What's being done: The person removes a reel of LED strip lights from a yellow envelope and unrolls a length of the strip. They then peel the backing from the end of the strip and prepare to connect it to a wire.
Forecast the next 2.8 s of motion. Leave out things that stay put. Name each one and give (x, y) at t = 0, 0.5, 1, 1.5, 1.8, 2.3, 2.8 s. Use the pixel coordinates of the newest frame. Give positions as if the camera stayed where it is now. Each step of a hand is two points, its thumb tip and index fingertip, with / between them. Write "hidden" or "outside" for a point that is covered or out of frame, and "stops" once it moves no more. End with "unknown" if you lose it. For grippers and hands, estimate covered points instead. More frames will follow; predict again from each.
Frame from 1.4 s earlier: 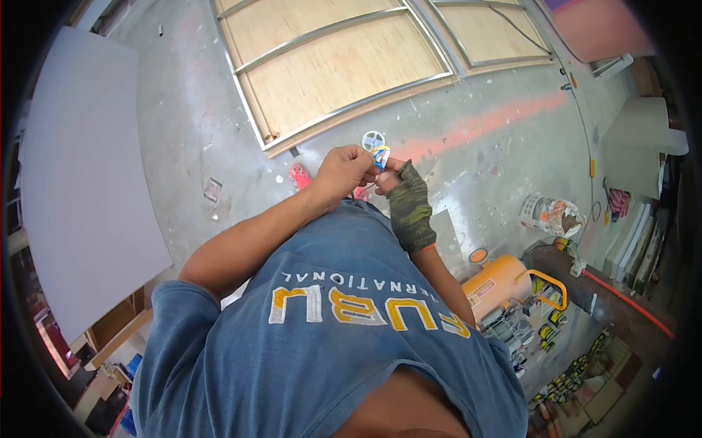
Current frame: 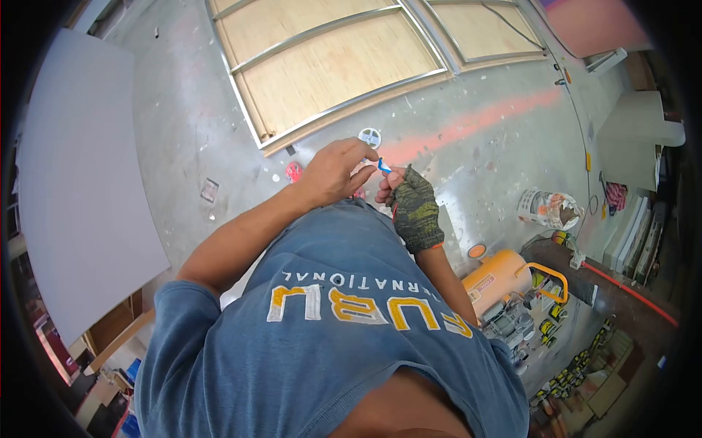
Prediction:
white LED strip with blue backing and red lead wire: (384, 168) (382, 178) (380, 188) (380, 191) (378, 191) (383, 189) (390, 165)
left hand: (370, 171)/(371, 161) (370, 183)/(376, 175) (368, 191)/(373, 183) (370, 190)/(368, 187) (365, 192)/(371, 184) (373, 192)/(380, 187) (362, 172)/(365, 174)
right hand: (392, 173)/(383, 175) (388, 177)/(381, 181) (386, 181)/(380, 190) (372, 191)/(373, 198) (386, 182)/(380, 194) (387, 182)/(379, 189) (405, 172)/(400, 177)

